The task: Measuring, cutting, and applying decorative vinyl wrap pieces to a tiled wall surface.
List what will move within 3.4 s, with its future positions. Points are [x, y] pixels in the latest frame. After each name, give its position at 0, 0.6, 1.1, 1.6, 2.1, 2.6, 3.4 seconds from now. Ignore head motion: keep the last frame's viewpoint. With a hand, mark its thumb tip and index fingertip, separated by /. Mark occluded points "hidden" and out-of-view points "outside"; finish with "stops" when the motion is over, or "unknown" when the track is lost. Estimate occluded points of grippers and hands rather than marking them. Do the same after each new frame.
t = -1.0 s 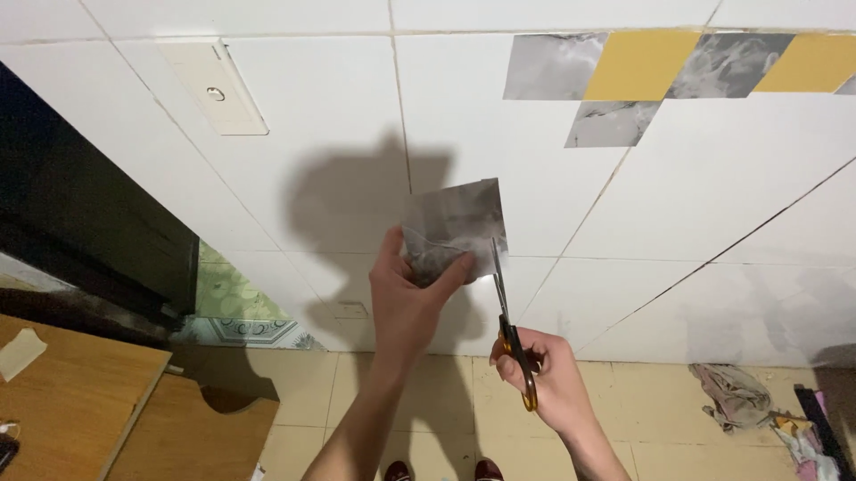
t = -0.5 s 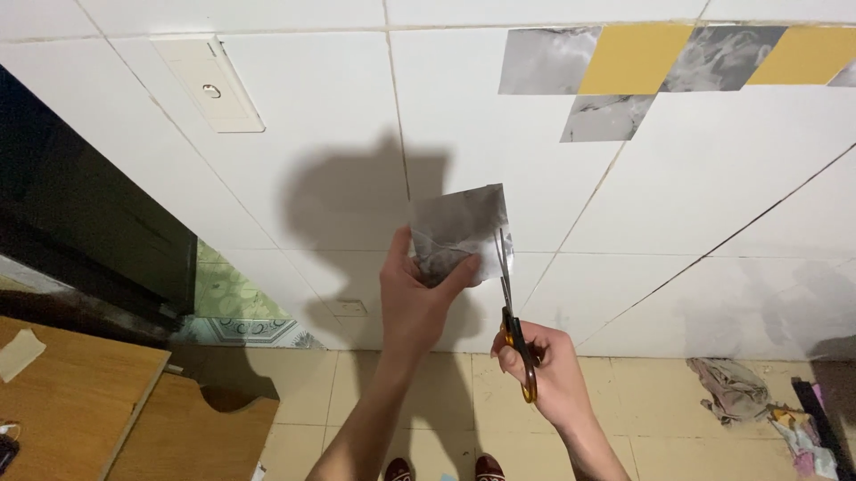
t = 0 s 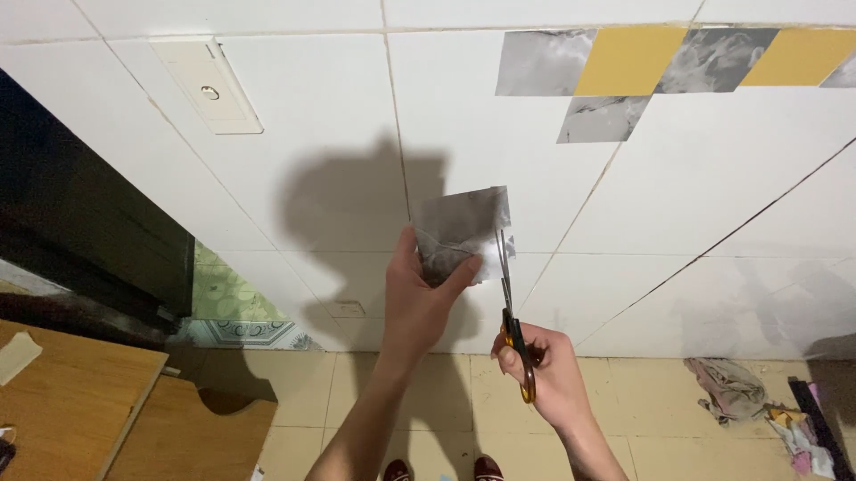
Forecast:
gray marble-pattern vinyl piece: [463, 237] [462, 235] [462, 236] [464, 236] [467, 237] [473, 242] [476, 261]
black and amber handled scissors: [510, 318] [506, 314] [507, 315] [509, 316] [512, 317] [517, 321] [520, 333]
left hand: [478, 258]/[451, 240] [476, 258]/[451, 233] [477, 257]/[451, 234] [479, 257]/[451, 245] [481, 259]/[455, 237] [489, 263]/[459, 253] [490, 283]/[464, 265]
right hand: [498, 346]/[496, 364] [494, 342]/[502, 364] [493, 341]/[501, 363] [494, 342]/[505, 364] [495, 343]/[509, 368] [498, 349]/[507, 369] [499, 356]/[516, 384]

